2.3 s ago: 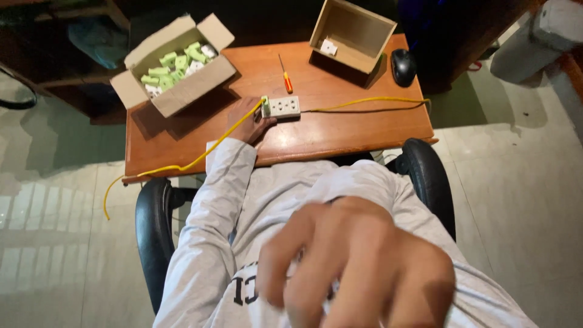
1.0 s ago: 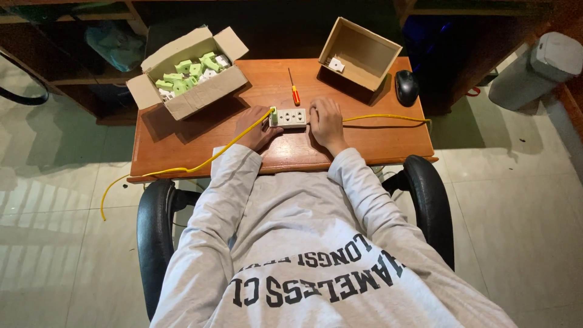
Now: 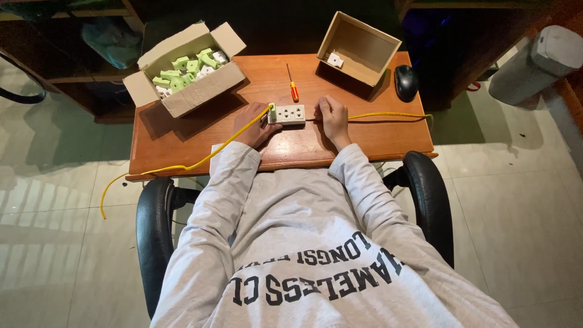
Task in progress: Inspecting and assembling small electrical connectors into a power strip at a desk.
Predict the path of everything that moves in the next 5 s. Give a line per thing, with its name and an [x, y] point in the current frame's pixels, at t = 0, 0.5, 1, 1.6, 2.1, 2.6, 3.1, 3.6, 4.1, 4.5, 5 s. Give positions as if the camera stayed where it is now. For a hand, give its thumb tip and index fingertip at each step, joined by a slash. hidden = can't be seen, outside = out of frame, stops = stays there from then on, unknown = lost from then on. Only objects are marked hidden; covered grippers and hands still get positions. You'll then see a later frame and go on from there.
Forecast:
left hand: [281, 126]/[273, 107] [252, 102]/[252, 94] [251, 99]/[249, 96] [255, 107]/[255, 106] [254, 105]/[255, 103] [256, 106]/[256, 104] stops
right hand: [319, 95]/[314, 109] [314, 98]/[312, 108] [314, 99]/[313, 106] [313, 105]/[310, 104] [313, 105]/[309, 103] [310, 107]/[307, 104] [293, 127]/[292, 103] stops

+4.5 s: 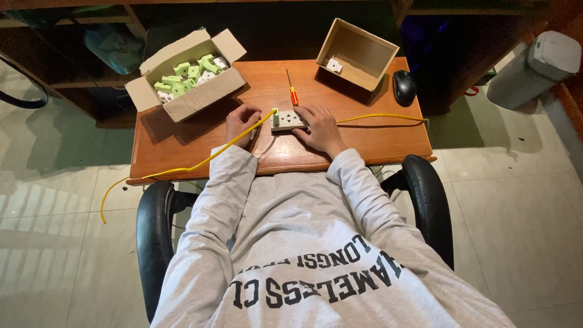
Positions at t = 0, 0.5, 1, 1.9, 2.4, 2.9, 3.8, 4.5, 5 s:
green plug with yellow cable: [276, 118] [276, 118] [276, 118] [270, 112] [280, 105] [283, 110] stops
left hand: [260, 111]/[260, 110] [260, 112]/[260, 109] [263, 115]/[264, 111] [278, 119]/[273, 106] [288, 110]/[285, 100] [291, 118]/[285, 108] [278, 128]/[268, 104] [184, 143]/[159, 134] [196, 129]/[202, 121]

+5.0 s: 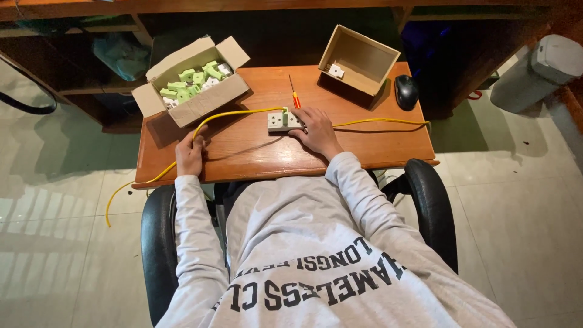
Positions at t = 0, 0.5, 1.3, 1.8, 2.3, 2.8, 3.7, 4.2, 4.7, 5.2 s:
left hand: [200, 133]/[206, 125] [221, 127]/[216, 125] [303, 128]/[307, 105] [293, 118]/[289, 107] [295, 121]/[294, 106] [279, 124]/[267, 117] [275, 121]/[266, 95] [267, 124]/[253, 91] [296, 127]/[285, 93] [294, 120]/[290, 110]

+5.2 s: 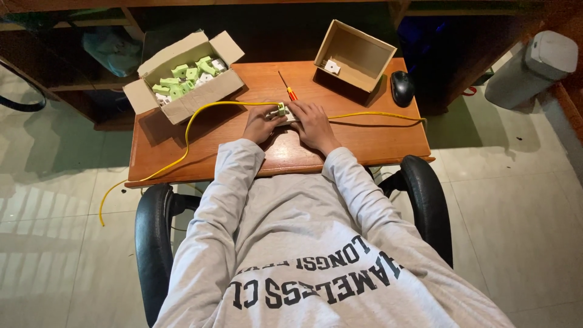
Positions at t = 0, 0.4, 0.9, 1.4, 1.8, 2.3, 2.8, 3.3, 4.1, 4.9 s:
left hand: [290, 117]/[286, 107] [281, 128]/[280, 107] [276, 131]/[270, 104] stops

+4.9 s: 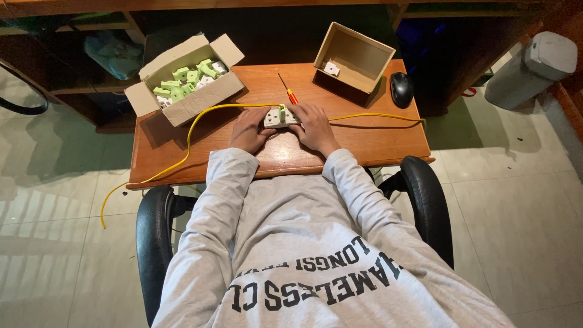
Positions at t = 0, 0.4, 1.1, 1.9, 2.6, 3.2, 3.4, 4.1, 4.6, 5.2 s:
white power strip with yellow cord: [281, 117] [281, 117] [280, 117] [288, 119] [285, 121] [323, 94] stops
green plug with yellow cable: [282, 113] [282, 113] [282, 113] [278, 99] [275, 85] [271, 118] [263, 107] [262, 100] [268, 100] [268, 106]
red and yellow screwdriver: [289, 91] [289, 91] [289, 91] [289, 91] [289, 91] [289, 91] [289, 91] [295, 117] stops
left hand: [276, 131]/[271, 105] [275, 131]/[271, 105] [278, 130]/[268, 119] [287, 119]/[285, 110] [282, 92]/[281, 78] [268, 116]/[266, 107] [265, 116]/[262, 102] [269, 105]/[264, 103] [274, 108]/[268, 104] [272, 113]/[267, 109]
right hand: [289, 127]/[286, 107] [289, 127]/[285, 107] [289, 127]/[285, 107] [290, 127]/[287, 106] [291, 132]/[290, 111] [322, 105]/[332, 86] [290, 124]/[290, 103] [296, 121]/[302, 114] [296, 115]/[301, 113] [298, 114]/[299, 111]

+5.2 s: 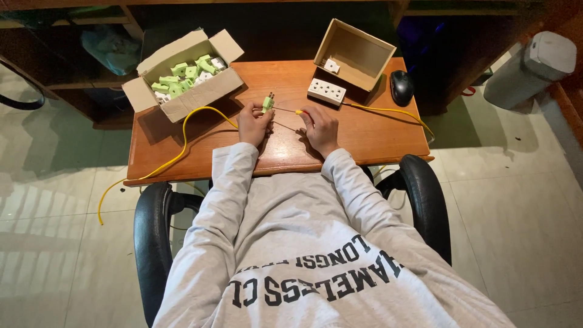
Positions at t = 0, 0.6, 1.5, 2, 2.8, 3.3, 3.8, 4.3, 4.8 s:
right hand: [299, 112]/[300, 109] [297, 107]/[292, 104] [300, 107]/[298, 104] [299, 108]/[297, 107] [296, 110]/[296, 97] [296, 110]/[299, 98] [301, 109]/[295, 103] [302, 111]/[299, 100] [299, 112]/[298, 97]

